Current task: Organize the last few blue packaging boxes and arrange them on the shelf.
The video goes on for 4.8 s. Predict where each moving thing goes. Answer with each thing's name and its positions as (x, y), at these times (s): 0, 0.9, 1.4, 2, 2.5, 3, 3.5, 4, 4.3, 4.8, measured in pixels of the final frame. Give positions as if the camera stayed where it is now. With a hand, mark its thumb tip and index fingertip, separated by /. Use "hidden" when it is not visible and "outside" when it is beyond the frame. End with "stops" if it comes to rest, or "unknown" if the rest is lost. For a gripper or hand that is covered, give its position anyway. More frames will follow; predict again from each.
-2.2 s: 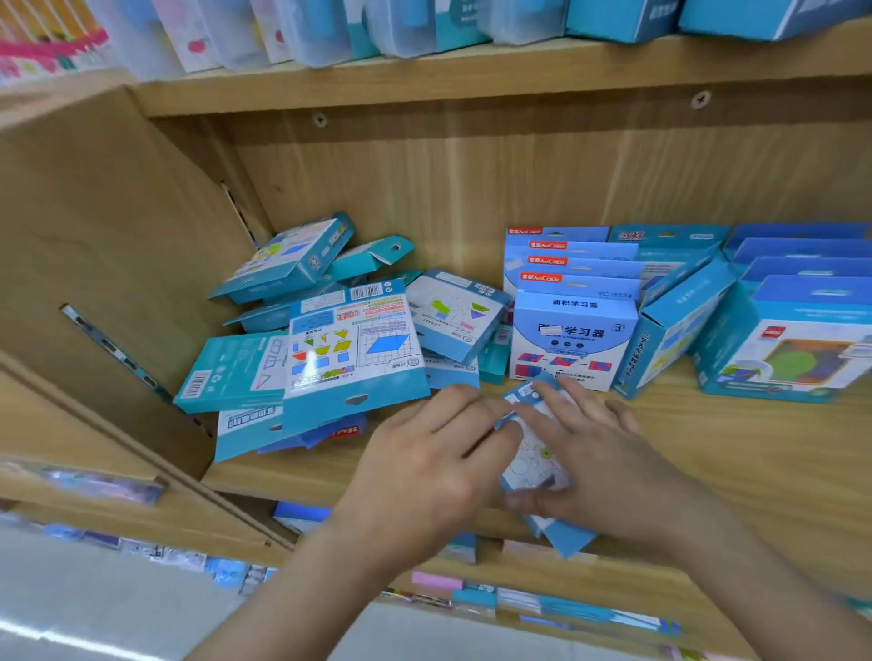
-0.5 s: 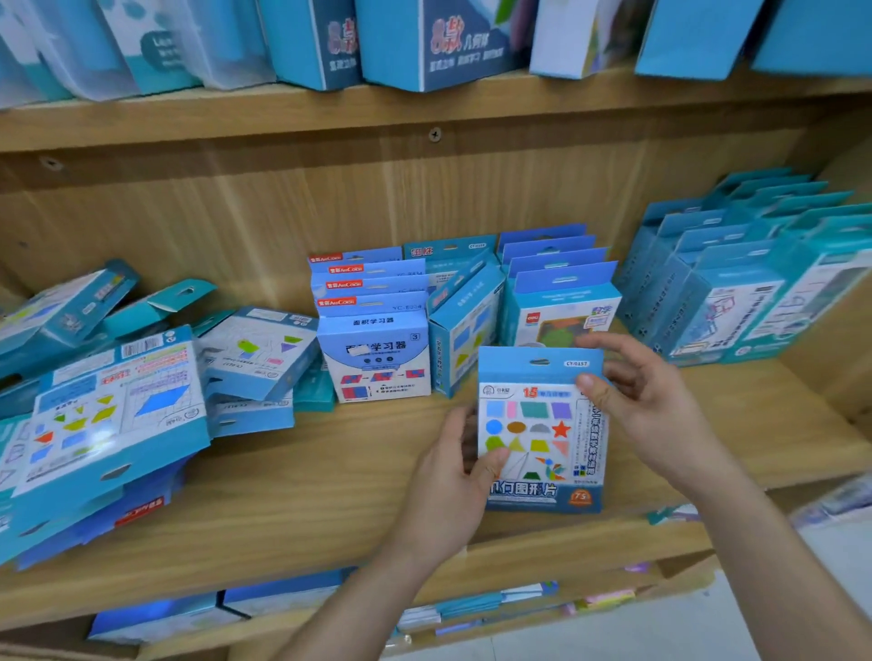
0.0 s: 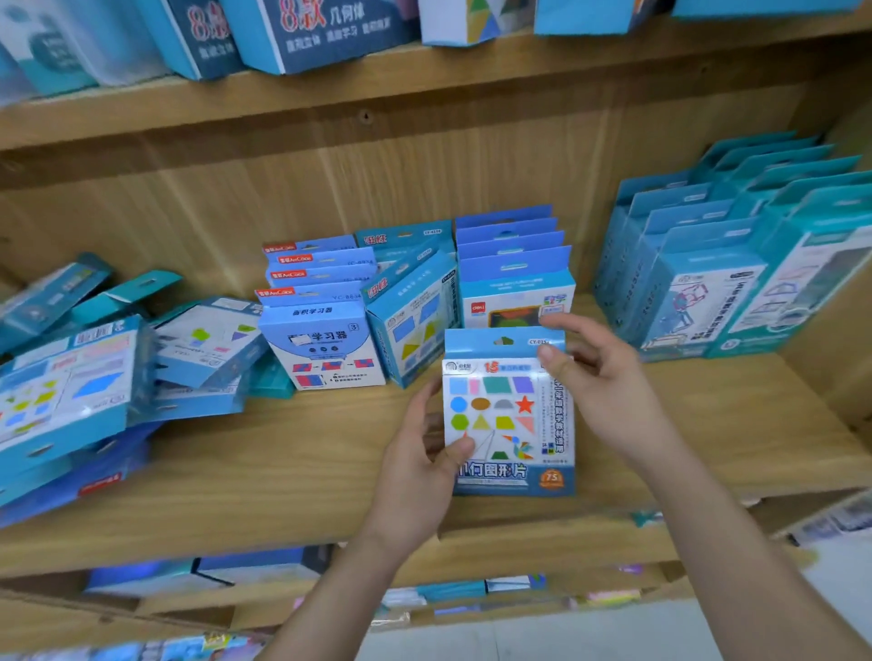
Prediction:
blue box with colorful shapes: (508, 413) (535, 391) (540, 394) (432, 406) stops
blue box with colorful shapes: (207, 341) (207, 341) (207, 341) (207, 341) (207, 341) (192, 352) (179, 373) (172, 378) (208, 418) (163, 448)
blue box with colorful shapes: (200, 399) (200, 399) (200, 399) (200, 399) (184, 411) (165, 424) (83, 474) (31, 490) (14, 536) outside
teal box with parallelogram diagrams: (65, 395) (65, 395) (65, 395) (78, 389) (79, 385) (49, 402) (57, 415) (59, 411) (58, 413) outside
left hand: (471, 440)/(447, 376) (497, 420)/(479, 355) (491, 424)/(464, 350) (102, 483)/(99, 370) (136, 450)/(185, 356) (22, 477)/(67, 355) (37, 507)/(20, 408) (37, 498)/(17, 400) (25, 497)/(9, 407) outside
right hand: (537, 348)/(535, 322) (559, 390)/(557, 304) (547, 369)/(546, 287) (185, 383)/(209, 369) (191, 371)/(188, 377) (181, 365)/(204, 374) (163, 399)/(194, 382) (169, 398)/(211, 369) (215, 428)/(257, 398) (180, 457)/(242, 434)

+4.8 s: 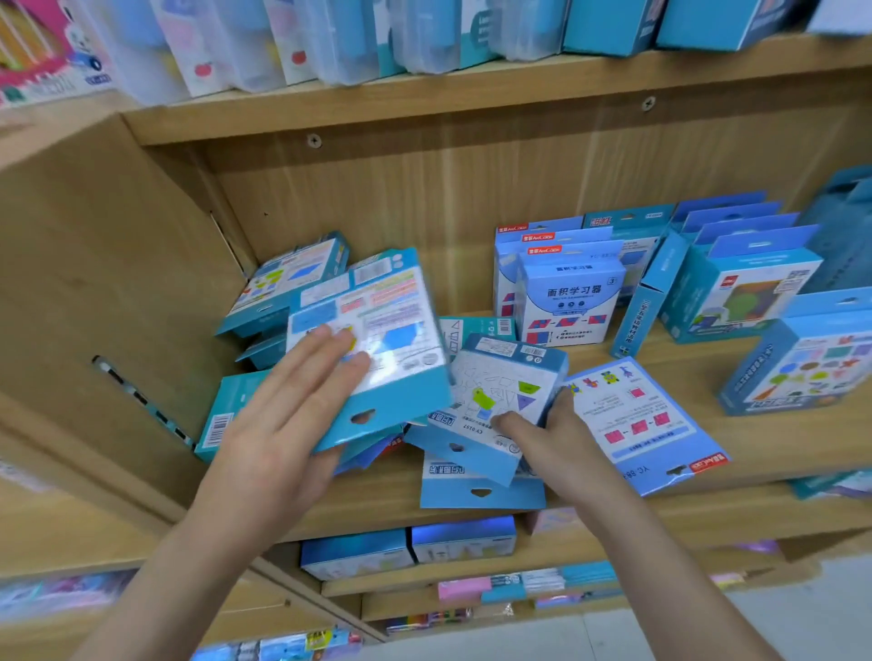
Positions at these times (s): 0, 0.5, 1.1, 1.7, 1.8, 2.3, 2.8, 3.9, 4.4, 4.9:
blue box with colorful shapes: (490, 403) (527, 386) stops
blue box with colorful shapes: (480, 484) (499, 506) stops
teal box with parallelogram diagrams: (371, 348) (501, 431) (496, 431) (493, 436) (494, 435) (494, 420) (485, 412) (477, 414) stops
long teal box with outline shapes: (474, 334) (474, 334) (468, 338) (462, 317) (464, 315) (455, 236) (333, 378) (431, 357) stops
teal box with parallelogram diagrams: (651, 293) (651, 293) (651, 293) (651, 293) (651, 293) (651, 293) (651, 293) (659, 298) (656, 269) (714, 234)
left hand: (350, 412)/(358, 349) (458, 530)/(491, 448) (429, 350)/(443, 328) (433, 345)/(466, 301) (428, 345)/(468, 296) (443, 310)/(456, 180) (335, 430)/(354, 313) (543, 295)/(570, 218) (546, 301)/(571, 216) (532, 301)/(519, 221)
right hand: (496, 414)/(525, 396) (622, 407)/(602, 389) (506, 374)/(500, 319) (506, 388)/(505, 335) (505, 387)/(509, 335) (489, 374)/(492, 341) (490, 356)/(507, 324) (627, 306)/(605, 237) (640, 266)/(617, 230) (656, 226)/(654, 163)

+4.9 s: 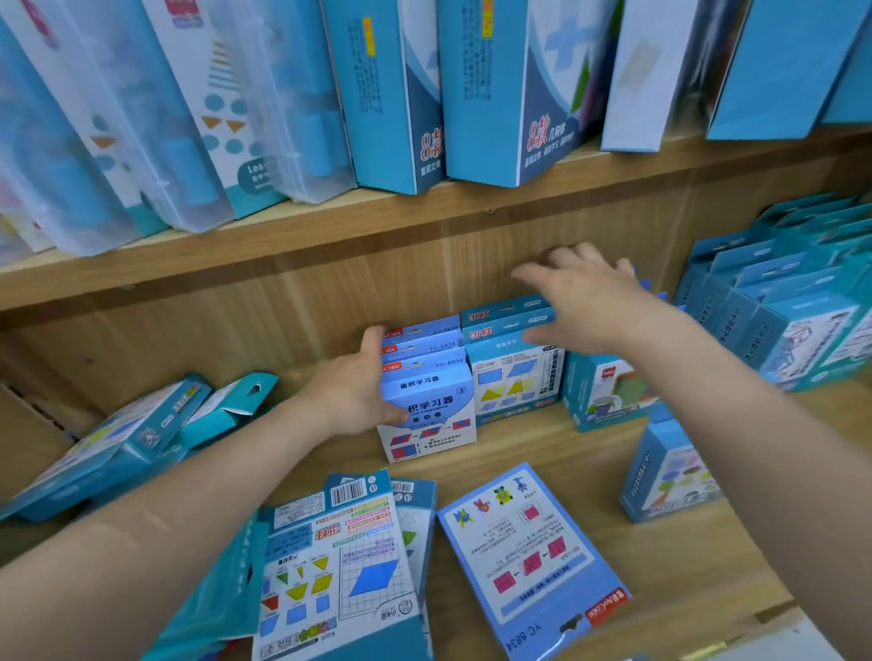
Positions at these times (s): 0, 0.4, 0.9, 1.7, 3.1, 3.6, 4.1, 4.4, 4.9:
blue box with colorful shapes: (670, 470) (706, 456) (639, 398) (431, 371) (331, 339) (321, 370) (306, 407) (303, 410) (303, 389)
periwinkle and white area-learning box: (531, 559) (531, 559) (531, 559) (514, 540) (456, 423) (450, 425) (450, 433) stops
left hand: (409, 417)/(389, 328) (421, 409)/(397, 324) (547, 395)/(549, 317) (420, 366)/(412, 320) (313, 342)/(289, 295) (328, 351)/(286, 302) (301, 400)/(267, 346) (245, 451)/(225, 320) (258, 444)/(253, 398)
right hand: (518, 329)/(508, 263) (681, 459)/(628, 355) (648, 413)/(635, 336) (544, 640)/(476, 540) (473, 424)/(470, 349) (463, 412)/(472, 332) (330, 402)/(315, 366) (317, 406)/(296, 366) (313, 377)/(293, 332)

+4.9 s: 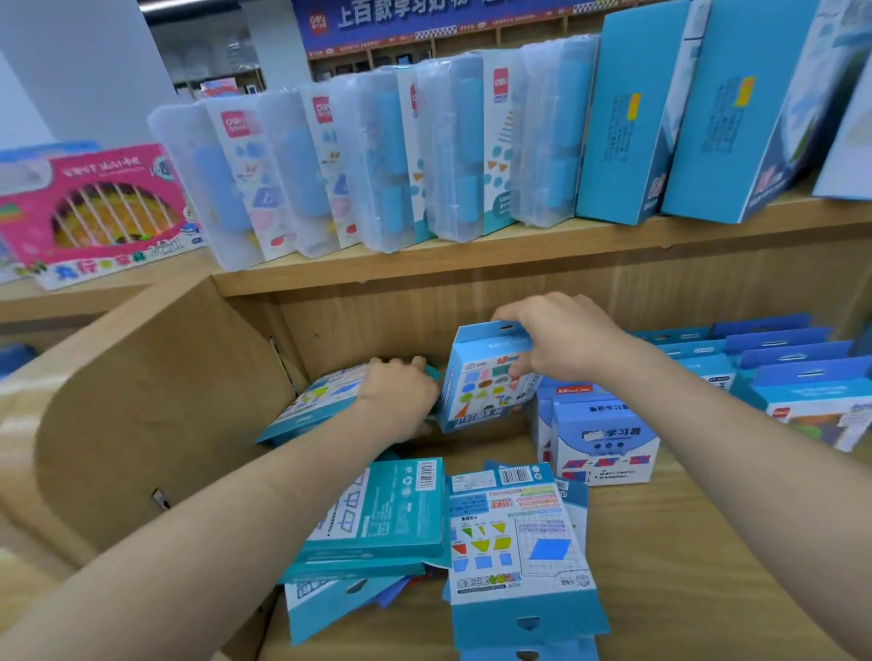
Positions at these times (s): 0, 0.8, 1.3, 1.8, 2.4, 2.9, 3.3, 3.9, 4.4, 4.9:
blue box with colorful shapes: (490, 377) (464, 379) (483, 396) (493, 396) (486, 378) stops
teal box with parallelogram diagrams: (520, 552) (520, 552) (520, 552) (520, 552) (520, 552) (520, 552) (520, 552) (516, 542) (490, 446) (582, 537)
periwinkle and white area-learning box: (605, 442) (605, 442) (605, 442) (604, 438) (583, 431) (591, 437) (605, 431) stops
long teal box with outline shapes: (425, 388) (375, 409) hidden hidden (413, 397) stops
teal box with white diagram panel: (316, 402) (299, 373) (327, 400) stops
left hand: (433, 422)/(428, 384) (380, 373)/(388, 337) (433, 380)/(454, 328) (464, 372)/(498, 326) (558, 430)/(550, 385) (573, 425)/(554, 369) (544, 420)/(566, 412) (498, 623)/(517, 562) (414, 436)/(445, 442) (523, 496)/(519, 512)
right hand: (503, 369)/(488, 330) (476, 372)/(458, 340) (570, 338)/(570, 312) (609, 429)/(602, 354) (614, 432)/(624, 382) (623, 435)/(611, 401) (649, 476)/(643, 439) (572, 585)/(568, 548) (598, 581)/(574, 540) (626, 587)/(705, 443)

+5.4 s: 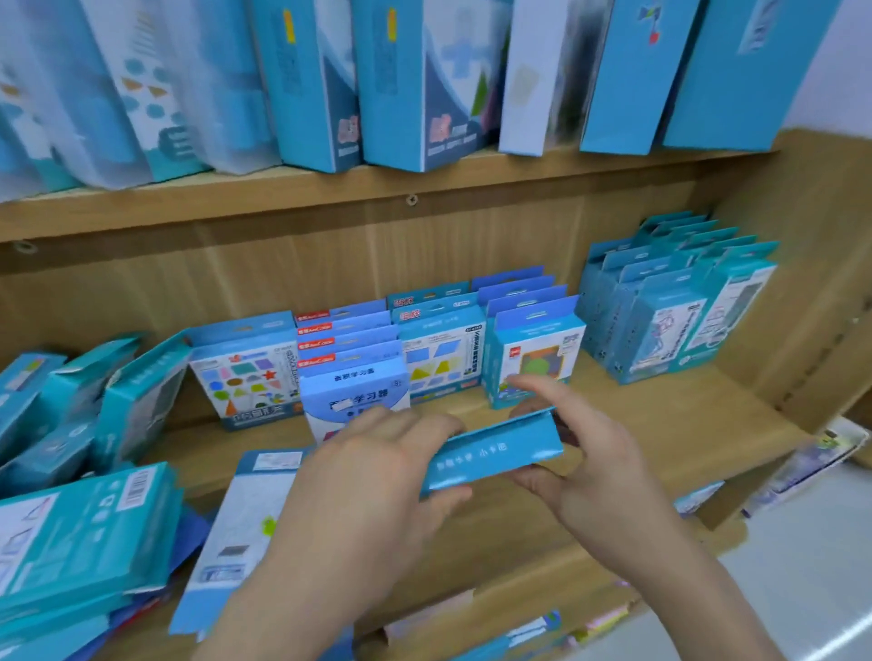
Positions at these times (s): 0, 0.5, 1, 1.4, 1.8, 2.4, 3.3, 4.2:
blue box with colorful shapes: (245, 532) (245, 532) (245, 532) (245, 532) (245, 532) (245, 532) (245, 532) (319, 530)
teal box with parallelogram diagrams: (488, 451) (479, 390) (458, 366) stops
left hand: (477, 512)/(459, 439) (458, 420)/(460, 375) (434, 379)/(434, 336) (432, 365)/(433, 310) (426, 374)/(440, 309) (366, 398)/(311, 325) (318, 618)/(329, 524) (269, 580)/(295, 530)
right hand: (500, 472)/(501, 380) (544, 379)/(515, 332) (555, 359)/(543, 323) (549, 358)/(572, 275) (549, 357)/(560, 286) (484, 378)/(458, 338) (391, 491)/(361, 442) (383, 461)/(376, 450)

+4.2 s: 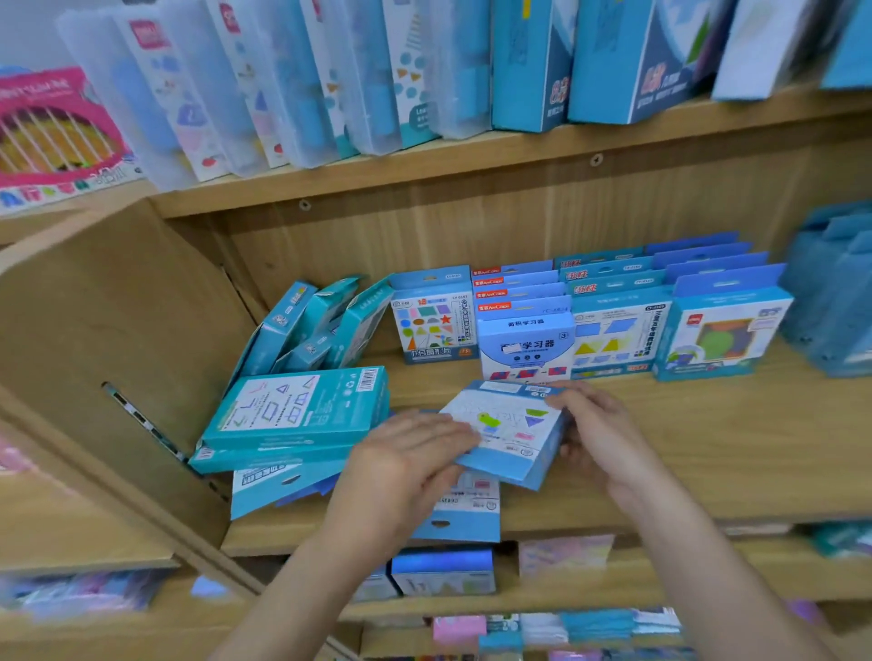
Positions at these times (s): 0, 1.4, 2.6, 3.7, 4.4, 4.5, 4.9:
blue box with colorful shapes: (501, 431) (683, 402) (417, 318) (432, 334) (417, 334) stops
long teal box with outline shapes: (358, 324) (358, 324) (350, 314) (348, 274) (351, 258) (360, 257) (440, 300)
left hand: (462, 459)/(480, 429) (631, 423)/(610, 373) (342, 318)/(349, 256) (323, 239)/(315, 194) (281, 244)/(260, 200) (287, 240)/(263, 194) (348, 220)/(368, 244)
right hand: (547, 399)/(540, 389) (702, 406)/(744, 300) (428, 311)/(412, 270) (441, 308)/(410, 277) (388, 284)/(381, 238) (394, 284)/(394, 252) (476, 330)/(467, 304)

